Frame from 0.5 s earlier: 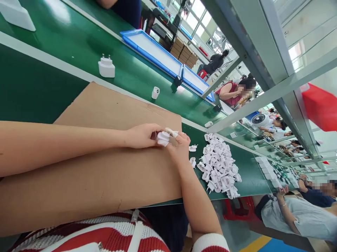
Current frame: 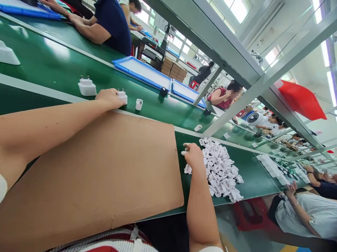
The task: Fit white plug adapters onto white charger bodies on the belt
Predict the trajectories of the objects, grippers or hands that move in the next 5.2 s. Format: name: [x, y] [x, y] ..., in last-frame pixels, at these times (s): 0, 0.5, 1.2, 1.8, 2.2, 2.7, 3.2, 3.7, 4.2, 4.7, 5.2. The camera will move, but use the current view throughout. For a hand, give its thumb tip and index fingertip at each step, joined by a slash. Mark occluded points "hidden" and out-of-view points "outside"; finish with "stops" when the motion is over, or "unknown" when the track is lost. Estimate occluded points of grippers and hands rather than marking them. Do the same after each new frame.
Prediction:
white charger body: [122, 99] [70, 87] [70, 87] [70, 87] [70, 87] [70, 87] [70, 87] hidden hidden hidden hidden
white plug adapter: [122, 94] [68, 82] [68, 82] [68, 82] [68, 82] hidden hidden hidden hidden hidden hidden
white charger body: [139, 104] [137, 103] [147, 134] [150, 140] [149, 142] [149, 142] [149, 126] [138, 100] stops
white plug adapter: [186, 150] [173, 145] [160, 150] [153, 139] [151, 139] [151, 139] [149, 123] [138, 94] [145, 99] stops
white charger body: [198, 127] [198, 127] [198, 127] [198, 127] [198, 127] [198, 127] [198, 127] [198, 127] [164, 115] [171, 139] [166, 142]
white plug adapter: hidden hidden hidden hidden hidden hidden hidden [178, 148] [180, 137] [180, 140] [173, 138]
left hand: [131, 104]/[119, 92] [143, 104]/[139, 101] [153, 142]/[154, 138] [158, 148]/[152, 149] [158, 149]/[152, 149] [158, 149]/[157, 147] [156, 132]/[153, 130] [147, 105]/[139, 95] [155, 121]/[157, 113] [164, 149]/[162, 133] [163, 150]/[159, 147]
right hand: [185, 152]/[181, 146] [172, 144]/[174, 143] [161, 154]/[158, 145] [161, 142]/[160, 138] [164, 143]/[157, 140] [164, 144]/[159, 144] [178, 158]/[182, 148] [175, 152]/[175, 143] [168, 132]/[169, 134] [170, 143]/[171, 140] [168, 144]/[165, 139]

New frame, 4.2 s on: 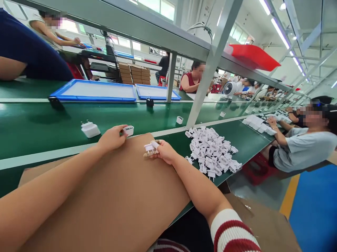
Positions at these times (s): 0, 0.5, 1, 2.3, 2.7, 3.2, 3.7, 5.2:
white charger body: [128, 131] [142, 153] [143, 157] [141, 156] [118, 127] outside stops
white plug adapter: [151, 147] [154, 149] [147, 152] [140, 150] [117, 122] outside stops
white charger body: [180, 120] [180, 120] [180, 120] [180, 120] [180, 120] [180, 120] [148, 152] [145, 156]
white plug adapter: hidden hidden hidden hidden [164, 153] [155, 147] [160, 142] [151, 149]
left hand: [130, 137]/[129, 128] [149, 161]/[143, 146] [149, 162]/[145, 160] [145, 157]/[142, 150] [126, 130]/[116, 127] [141, 129]/[142, 120] [152, 153]/[152, 147] [150, 158]/[152, 153]
right hand: [147, 142]/[150, 143] [156, 151]/[155, 148] [153, 153]/[147, 150] [184, 159]/[178, 155] [162, 158]/[163, 147] [151, 148]/[152, 144] [156, 141]/[157, 137] [155, 153]/[147, 147]

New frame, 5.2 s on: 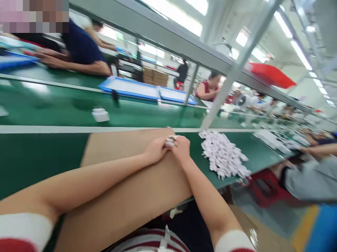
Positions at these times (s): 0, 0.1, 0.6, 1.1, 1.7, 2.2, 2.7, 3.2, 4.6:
white charger body: [168, 143] [167, 144] [158, 141] [165, 140] [175, 137] [172, 138] hidden hidden [117, 115]
white plug adapter: [171, 141] [168, 141] [151, 134] [165, 131] [176, 130] [174, 131] hidden hidden [115, 111]
white charger body: [193, 119] [193, 119] [193, 119] [193, 119] [193, 119] [193, 119] [193, 119] [193, 119] [172, 141]
left hand: [170, 147]/[171, 144] [170, 147]/[171, 144] [168, 141]/[169, 138] [170, 143]/[172, 145] [173, 137]/[175, 137] [171, 137]/[172, 141] unknown
right hand: [174, 144]/[168, 138] [174, 144]/[169, 138] [168, 145]/[169, 135] [167, 150]/[165, 138] [166, 147]/[171, 132] [167, 149]/[168, 139] [198, 137]/[197, 136] [175, 142]/[178, 138] [179, 145]/[170, 141]

